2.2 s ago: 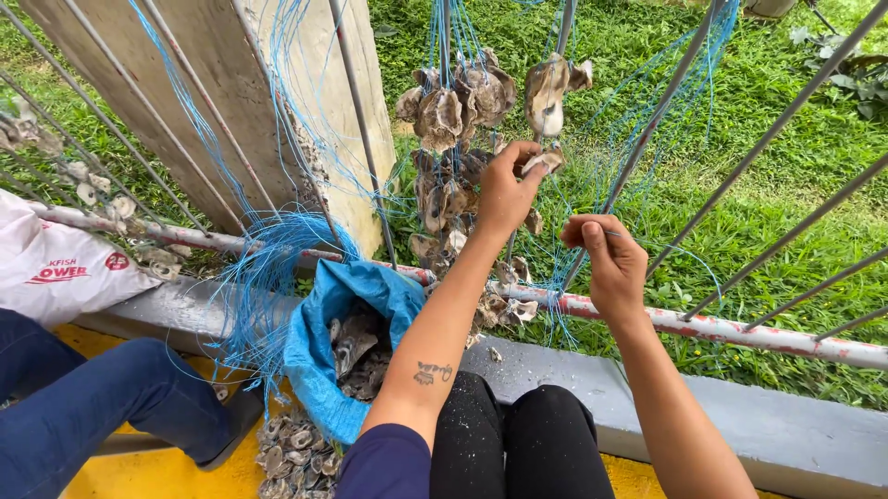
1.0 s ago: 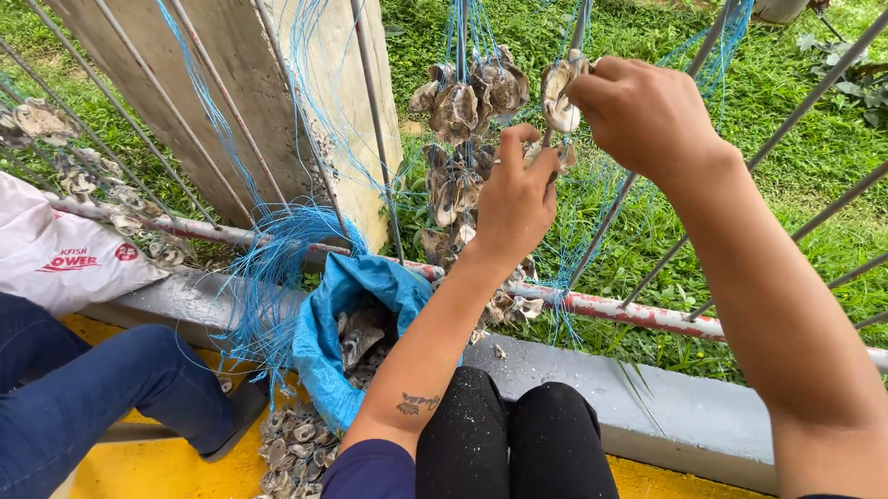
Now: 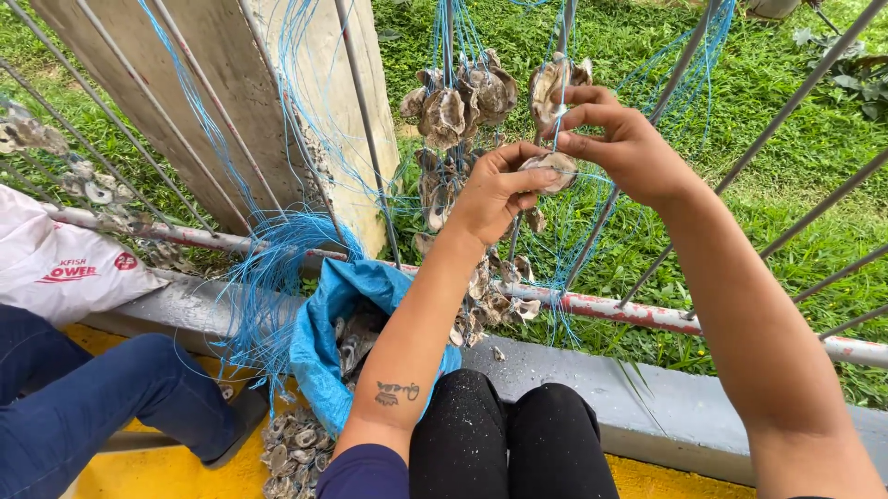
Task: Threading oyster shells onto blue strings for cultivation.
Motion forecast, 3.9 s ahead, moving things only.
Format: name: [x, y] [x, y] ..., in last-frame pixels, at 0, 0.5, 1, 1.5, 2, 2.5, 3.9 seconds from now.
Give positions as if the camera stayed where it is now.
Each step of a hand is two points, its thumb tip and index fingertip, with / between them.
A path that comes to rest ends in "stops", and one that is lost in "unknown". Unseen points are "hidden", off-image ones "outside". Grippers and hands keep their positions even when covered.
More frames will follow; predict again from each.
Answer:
blue string: [558, 133] [570, 148] [552, 206] [538, 239] [548, 246] [548, 259] [569, 336]
flat pale oyster shell: [549, 172] [550, 164] [545, 168] [550, 171] [559, 178] [552, 191] [496, 185]
left hand: [547, 174]/[544, 156] [562, 165]/[554, 158] [542, 167]/[540, 155] [548, 167]/[544, 160] [562, 173]/[556, 165] [555, 190]/[551, 181] [545, 330]/[542, 322]
right hand: [560, 144]/[552, 135] [578, 157]/[581, 152] [559, 267]/[558, 257] [545, 344]/[525, 321] [532, 366]/[525, 366] [535, 379]/[528, 374] [665, 337]/[639, 330]

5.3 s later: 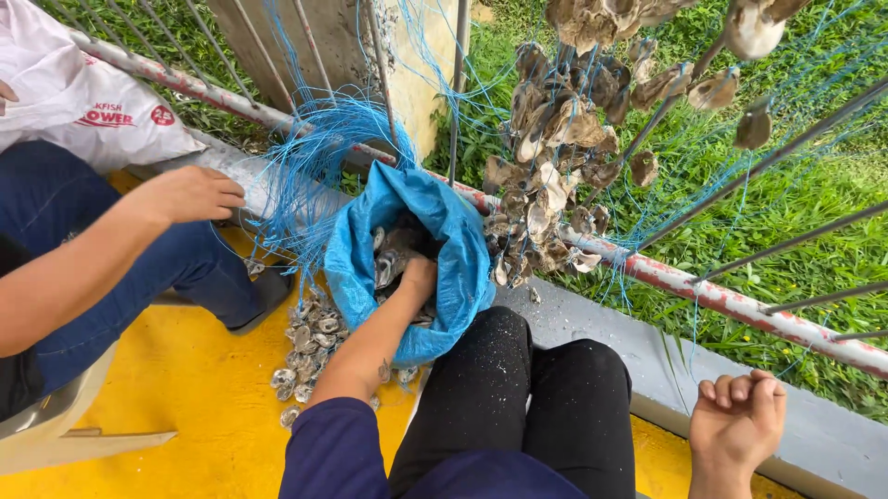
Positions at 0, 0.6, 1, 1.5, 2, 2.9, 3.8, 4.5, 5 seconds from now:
blue string: [697, 291] [683, 276] [662, 293] [742, 262] [623, 284] [624, 278] [626, 244] [664, 292] [689, 310]
broad cream oyster shell: hidden hidden [400, 235] [428, 226] [477, 221] [554, 235] [616, 276] [607, 238] [620, 178]
left hand: [431, 275]/[430, 278] [416, 271]/[416, 254] [387, 229]/[385, 225] [407, 217]/[408, 215] [453, 186]/[498, 190] [542, 194]/[596, 196] [640, 289]/[642, 255] [618, 246]/[618, 232] [638, 183]/[624, 160]
right hand: [772, 380]/[755, 386] [772, 378]/[758, 379] [762, 369]/[747, 373] [735, 344]/[728, 345] [637, 320]/[636, 307] [630, 290]/[631, 281] [642, 274]/[641, 267] [738, 356]/[735, 346] [776, 398]/[764, 384]

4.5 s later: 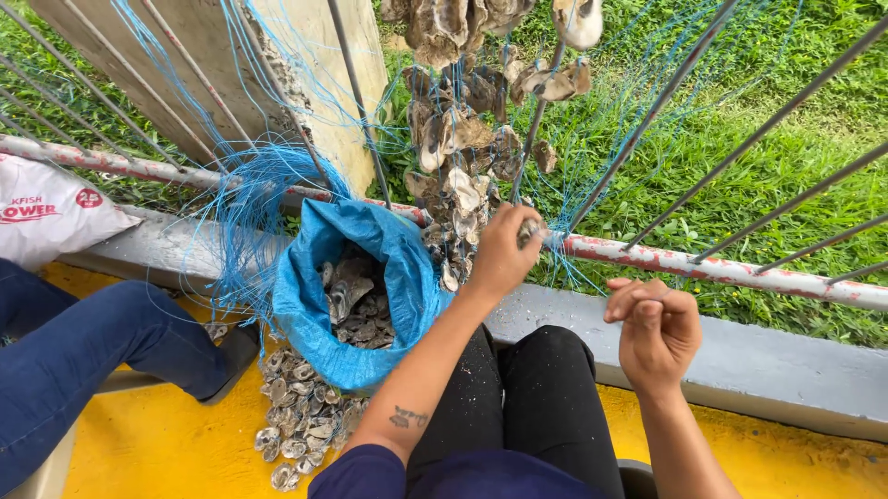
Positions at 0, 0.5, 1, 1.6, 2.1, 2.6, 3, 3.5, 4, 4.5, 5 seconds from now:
blue string: [576, 266] [601, 278] [601, 266] [552, 162] [546, 145] [555, 152] [566, 194] [537, 228] [536, 289] [547, 296] [551, 284]
broad cream oyster shell: [529, 230] [526, 173] [532, 171] [534, 210] [528, 206] [534, 210] [529, 210] [531, 213] [539, 208] [551, 223] [544, 176]
left hand: [540, 235]/[537, 222] [543, 175]/[526, 157] [547, 170]/[534, 161] [544, 207]/[537, 196] [542, 206]/[533, 191] [547, 208]/[541, 192] [548, 212]/[543, 194] [547, 211]/[540, 195] [555, 206]/[547, 194] [571, 226]/[564, 210] [533, 269]/[519, 218]
right hand: [648, 309]/[645, 301] [689, 338]/[678, 329] [702, 339]/[691, 330] [603, 173]/[595, 165] [570, 185]/[552, 172] [555, 188]/[545, 181] [569, 216]/[572, 205] [550, 329]/[531, 319] [515, 417]/[516, 416] [514, 410]/[520, 414] [539, 383]/[541, 378]

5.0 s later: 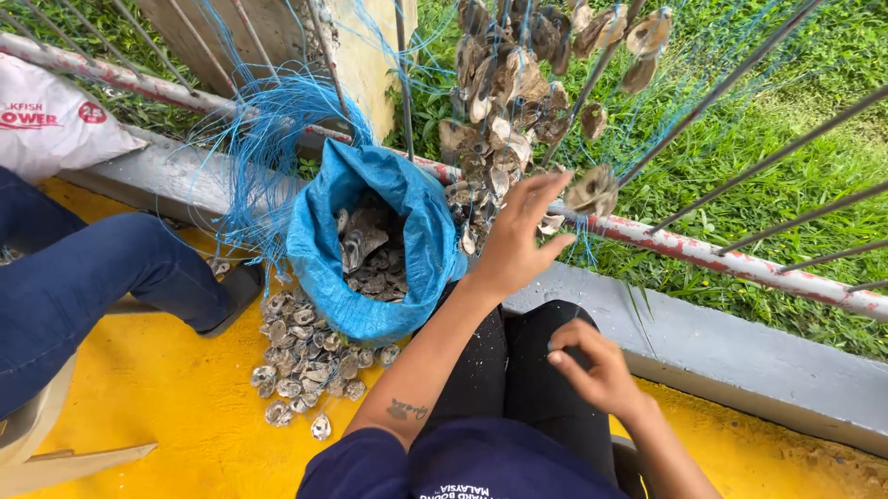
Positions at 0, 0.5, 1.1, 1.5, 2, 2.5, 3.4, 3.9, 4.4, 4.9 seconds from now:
blue string: [583, 256] [603, 256] [609, 232] [624, 229] [636, 231] [636, 231] [615, 188] [618, 186] [638, 168] [588, 196]
long narrow oyster shell: hidden hidden hidden [383, 227] [380, 206] [369, 209] [553, 159] [577, 160] [601, 178] [604, 197]
left hand: [573, 239]/[571, 181] [381, 238]/[383, 232] [409, 266]/[408, 266] [366, 230]/[364, 224] [358, 210]/[359, 201] [354, 215]/[351, 213] [532, 186]/[550, 183] [550, 183]/[569, 184] [565, 190]/[566, 188] [573, 201]/[573, 196]
right hand: [556, 354]/[559, 350] [710, 315]/[668, 275] [706, 287]/[712, 280] [705, 285]/[720, 259] [673, 291]/[693, 263] [625, 294]/[619, 266] [624, 185]/[626, 182] [634, 171]/[638, 172] [649, 170]/[646, 150] [607, 196]/[608, 178]

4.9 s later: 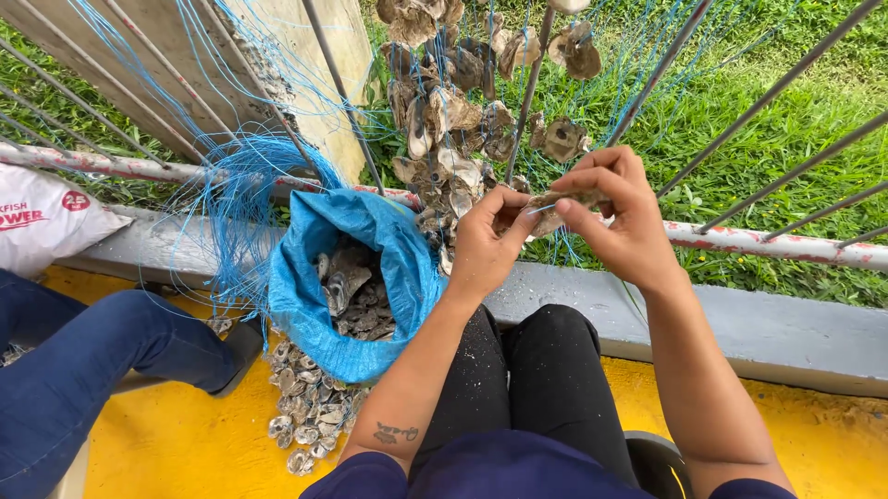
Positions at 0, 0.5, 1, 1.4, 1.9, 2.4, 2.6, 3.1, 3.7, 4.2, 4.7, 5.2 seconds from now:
blue string: [544, 208] [547, 234] [569, 247] [572, 263] [591, 259] [601, 258] [599, 255] [585, 258] [580, 215] [559, 161] [543, 151] [545, 171]
long narrow oyster shell: [562, 205] [561, 232] [558, 246] [565, 262] [546, 250] [529, 233] [524, 236] [523, 242] [521, 231] [531, 196] [531, 180] [519, 187]
left hand: [536, 212]/[535, 208] [549, 236]/[547, 232] [579, 270]/[578, 223] [592, 282]/[588, 253] [565, 259]/[553, 243] [545, 241]/[530, 217] [539, 242]/[530, 224] [535, 255]/[528, 230] [533, 235]/[528, 213] [550, 199]/[546, 173] [543, 188]/[537, 175] [537, 185]/[531, 173]
right hand: [561, 205]/[559, 187] [553, 243]/[554, 225] [576, 250]/[578, 245] [579, 267]/[581, 261] [660, 263]/[660, 254] [709, 270]/[705, 268] [704, 256]/[698, 255] [665, 248]/[663, 242] [619, 205]/[619, 198] [575, 147]/[571, 138] [545, 159]/[543, 153] [559, 193]/[550, 182]

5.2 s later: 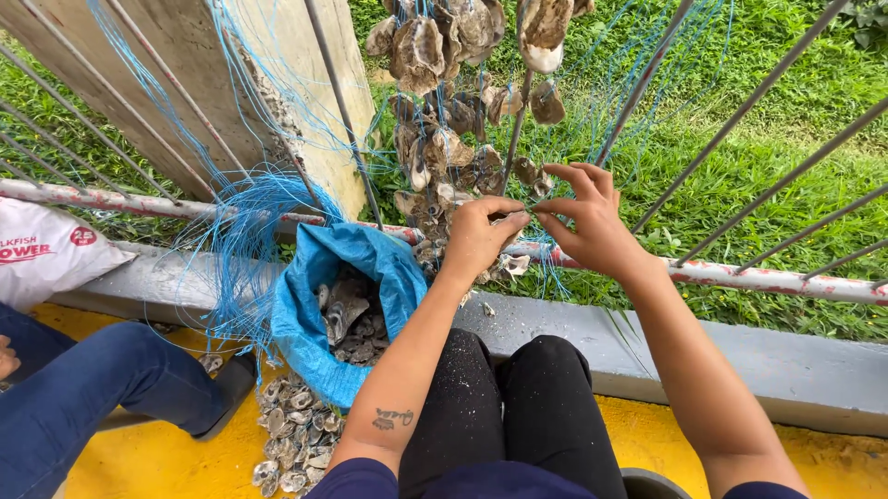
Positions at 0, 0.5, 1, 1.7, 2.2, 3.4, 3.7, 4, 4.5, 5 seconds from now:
blue string: [534, 205] [541, 202] [552, 250] [553, 297] [558, 296] [536, 293] [543, 282] [565, 267] [569, 266] [566, 287]
long narrow oyster shell: [511, 218] [513, 225] [535, 247] [548, 270] [558, 273] [524, 275] stops
left hand: [527, 218]/[521, 208] [533, 228]/[529, 219] [549, 250]/[542, 237] [557, 274]/[553, 261] [547, 272]/[557, 262] [535, 206]/[535, 206] [529, 233]/[532, 226] [515, 273]/[515, 260] [385, 339]/[386, 335] [403, 362]/[404, 352]
right hand: [547, 225]/[539, 215] [544, 213]/[545, 213] [553, 278]/[557, 273] [549, 347]/[551, 341] [567, 332]/[570, 329] [549, 370]/[553, 371] [563, 348]/[563, 339] [618, 279]/[625, 274] [654, 284]/[651, 296] [625, 290]/[627, 301]

